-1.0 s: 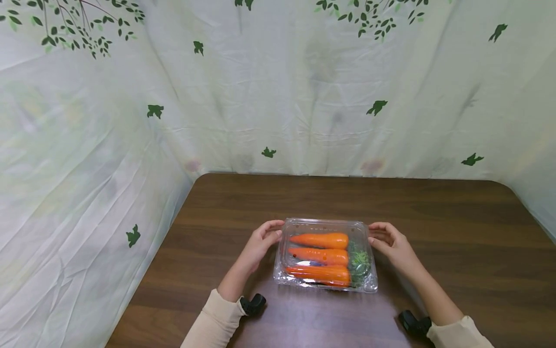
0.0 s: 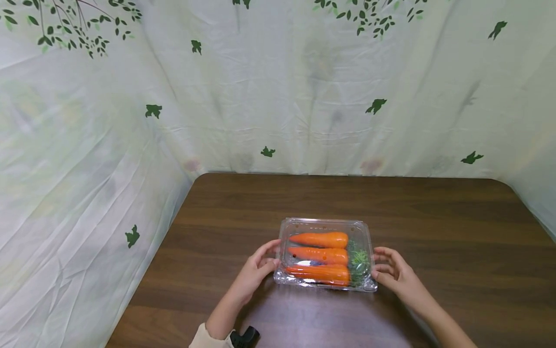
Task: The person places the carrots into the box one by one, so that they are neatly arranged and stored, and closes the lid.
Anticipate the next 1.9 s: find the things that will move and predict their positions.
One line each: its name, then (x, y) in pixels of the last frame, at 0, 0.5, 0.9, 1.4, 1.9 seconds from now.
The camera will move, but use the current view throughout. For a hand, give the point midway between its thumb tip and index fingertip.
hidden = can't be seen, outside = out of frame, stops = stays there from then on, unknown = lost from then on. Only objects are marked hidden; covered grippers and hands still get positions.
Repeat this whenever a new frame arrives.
left hand: (271, 251) (273, 260) (272, 261) (273, 262) (274, 266)
right hand: (365, 260) (363, 272) (362, 278) stops

